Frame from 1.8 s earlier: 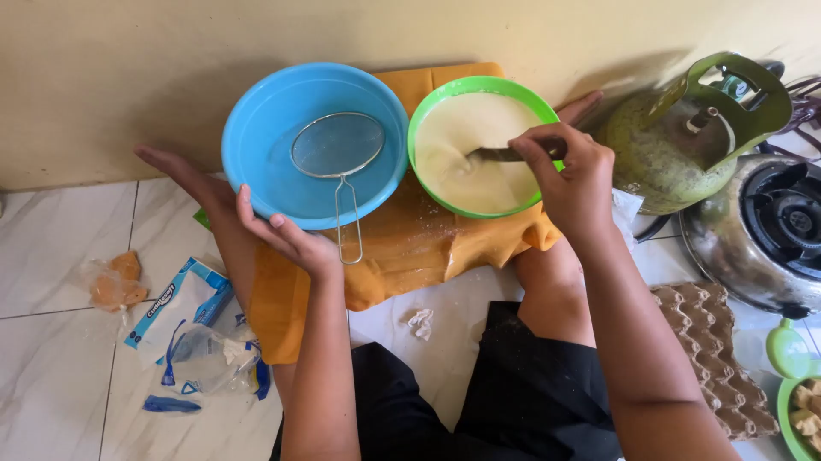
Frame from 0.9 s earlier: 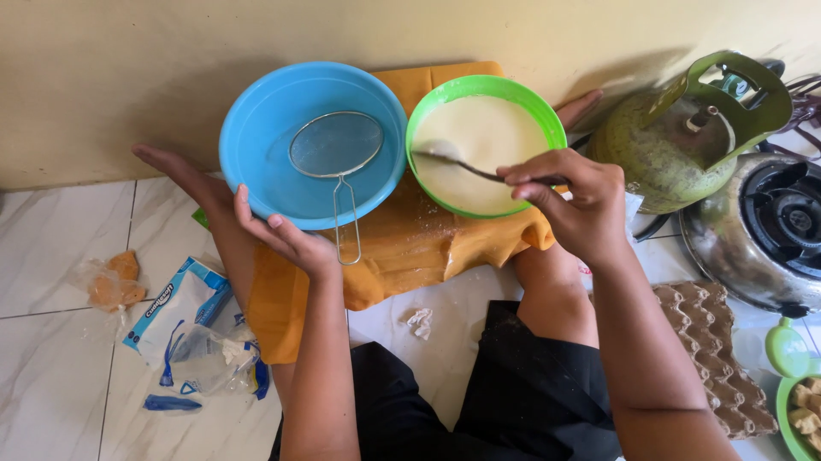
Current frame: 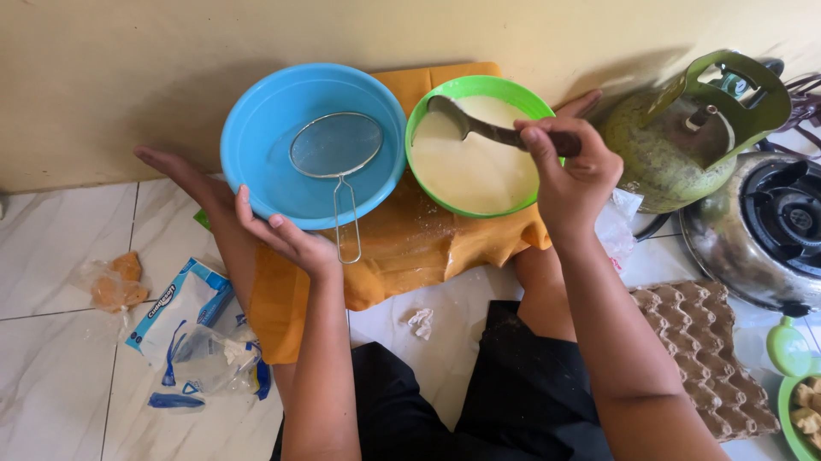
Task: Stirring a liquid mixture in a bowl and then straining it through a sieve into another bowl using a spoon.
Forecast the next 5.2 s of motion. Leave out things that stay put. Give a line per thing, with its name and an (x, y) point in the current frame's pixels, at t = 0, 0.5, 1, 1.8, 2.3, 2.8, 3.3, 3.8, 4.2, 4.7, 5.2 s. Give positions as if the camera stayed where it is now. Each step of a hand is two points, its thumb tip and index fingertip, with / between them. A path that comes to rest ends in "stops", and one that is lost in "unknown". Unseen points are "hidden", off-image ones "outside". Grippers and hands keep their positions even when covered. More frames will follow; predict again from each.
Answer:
metal spoon with brown handle: (502, 134) (557, 129) (557, 128) (494, 204) (505, 211) (494, 153) (498, 186) (532, 185) (523, 190) (518, 188) (483, 188)
wire mesh sieve: (339, 163) (339, 163) (339, 163) (339, 163) (339, 163) (339, 163) (339, 163) (323, 161) (322, 150) (330, 144) (341, 133)
left hand: (274, 214)/(241, 187) (274, 219)/(250, 187) (273, 219)/(249, 187) (272, 217)/(241, 189) (275, 214)/(242, 189) (274, 213)/(242, 189) (362, 234)/(323, 199) (319, 240)/(303, 205) (313, 214)/(291, 201) (291, 212)/(289, 183) (301, 199)/(296, 183)
right hand: (526, 127)/(537, 131) (601, 117)/(607, 118) (590, 106)/(590, 100) (522, 230)/(518, 205) (542, 231)/(535, 221) (505, 158)/(507, 155) (521, 174)/(520, 165) (562, 161)/(562, 153) (557, 180)/(559, 171) (549, 183)/(551, 178) (503, 196)/(492, 200)

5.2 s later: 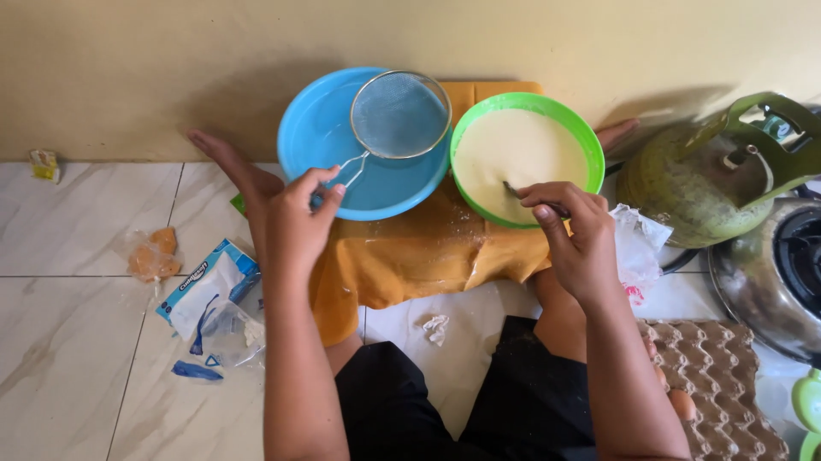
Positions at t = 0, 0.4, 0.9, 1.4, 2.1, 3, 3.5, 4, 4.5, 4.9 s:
metal spoon with brown handle: (516, 192) (531, 182) (533, 200) (542, 190) (542, 177) (538, 189) (527, 193) (570, 151) (537, 194) (530, 197)
left hand: (343, 190)/(340, 175) (353, 200)/(351, 172) stops
right hand: (535, 201)/(524, 205) (545, 187)/(538, 189) (560, 199)/(548, 201) (563, 187)/(552, 191) (568, 167)/(559, 173) (565, 172)/(553, 180) (541, 181)/(542, 183) (594, 140)/(596, 144) (553, 184)/(553, 184) (552, 188)/(557, 187)

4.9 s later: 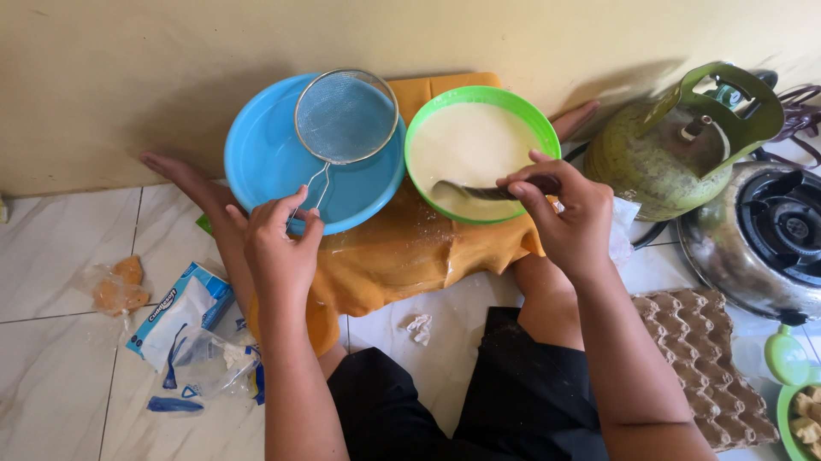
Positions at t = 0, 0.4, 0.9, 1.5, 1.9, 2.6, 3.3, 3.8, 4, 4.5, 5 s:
metal spoon with brown handle: (491, 193) (519, 152) (532, 184) (499, 198) (534, 159) (522, 195) (510, 173) (510, 166) (509, 193) (508, 209) (538, 158)
right hand: (511, 183)/(517, 181) (537, 143)/(547, 143) (560, 165)/(565, 160) (512, 190)/(517, 190) (553, 155)/(552, 160) (563, 181)/(561, 183) (523, 167)/(529, 170) (528, 153)/(529, 159) (529, 180)/(529, 181) (529, 199)/(535, 197) (566, 149)/(566, 153)

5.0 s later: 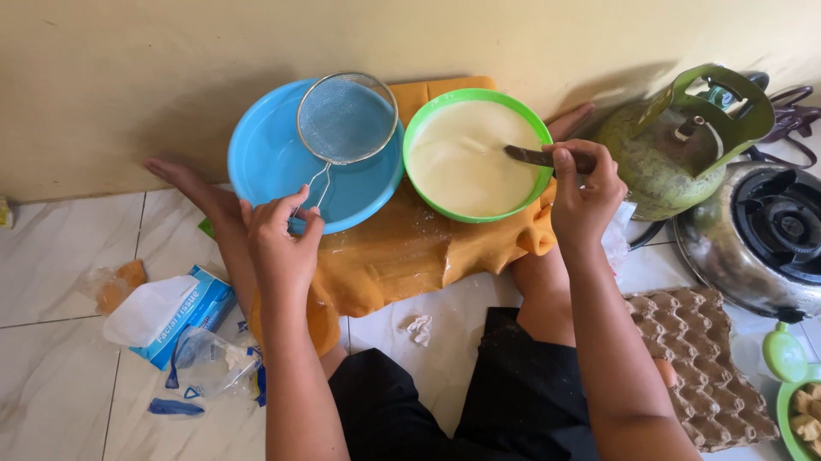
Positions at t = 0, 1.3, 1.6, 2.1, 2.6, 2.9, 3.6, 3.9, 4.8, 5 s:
metal spoon with brown handle: (532, 156) (530, 158) (544, 141) (489, 172) (525, 156) (505, 175) (525, 147) (508, 147) (532, 147) (515, 134)
right hand: (559, 148)/(559, 152) (613, 148)/(610, 144) (613, 142)/(608, 143) (518, 168)/(516, 168) (546, 132)/(549, 138) (521, 153)/(521, 160) (548, 111)/(550, 125) (532, 114)/(532, 125) (555, 113)/(560, 124) (534, 105)/(537, 115)

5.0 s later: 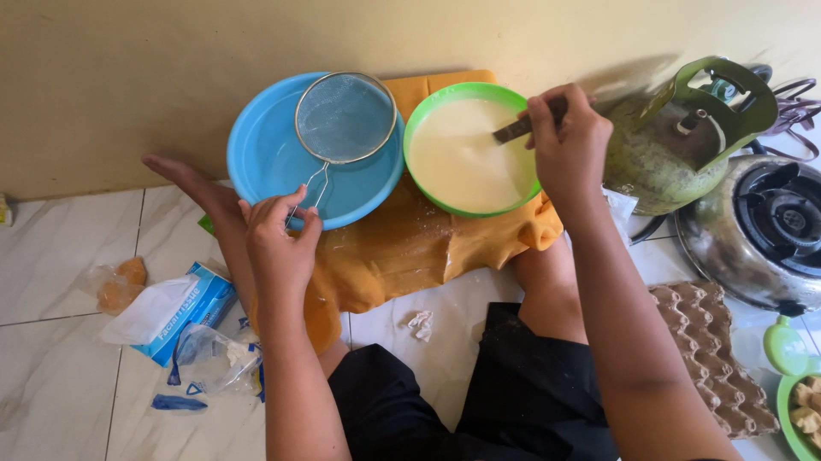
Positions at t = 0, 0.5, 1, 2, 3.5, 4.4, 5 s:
metal spoon with brown handle: (514, 129) (516, 161) (503, 161) (524, 163) (508, 143) (429, 104) (386, 132)
right hand: (534, 101)/(537, 111) (536, 126)/(541, 130) (527, 137)/(531, 140) (603, 148)/(596, 145) (604, 137)/(588, 141) (503, 102)/(489, 102) (409, 141)/(417, 131)

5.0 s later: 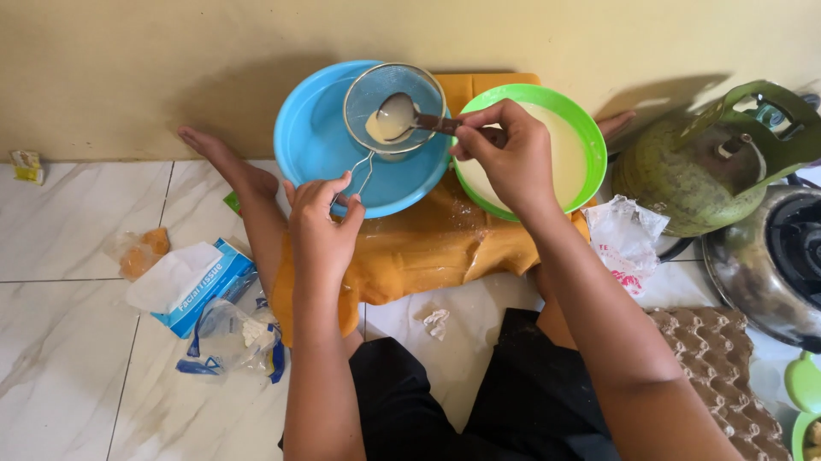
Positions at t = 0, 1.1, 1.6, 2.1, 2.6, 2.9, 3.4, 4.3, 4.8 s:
metal spoon with brown handle: (439, 124) (434, 109) (435, 109) (422, 118) (415, 122) (430, 115) (418, 121) (432, 111) (422, 120)
right hand: (461, 135)/(470, 126) (451, 129)/(445, 109) (459, 135)/(454, 120) (451, 145)/(448, 129) (446, 150)/(444, 137) (455, 139)/(452, 131) (447, 153)/(440, 138) (452, 140)/(451, 136) (444, 146)/(443, 135)

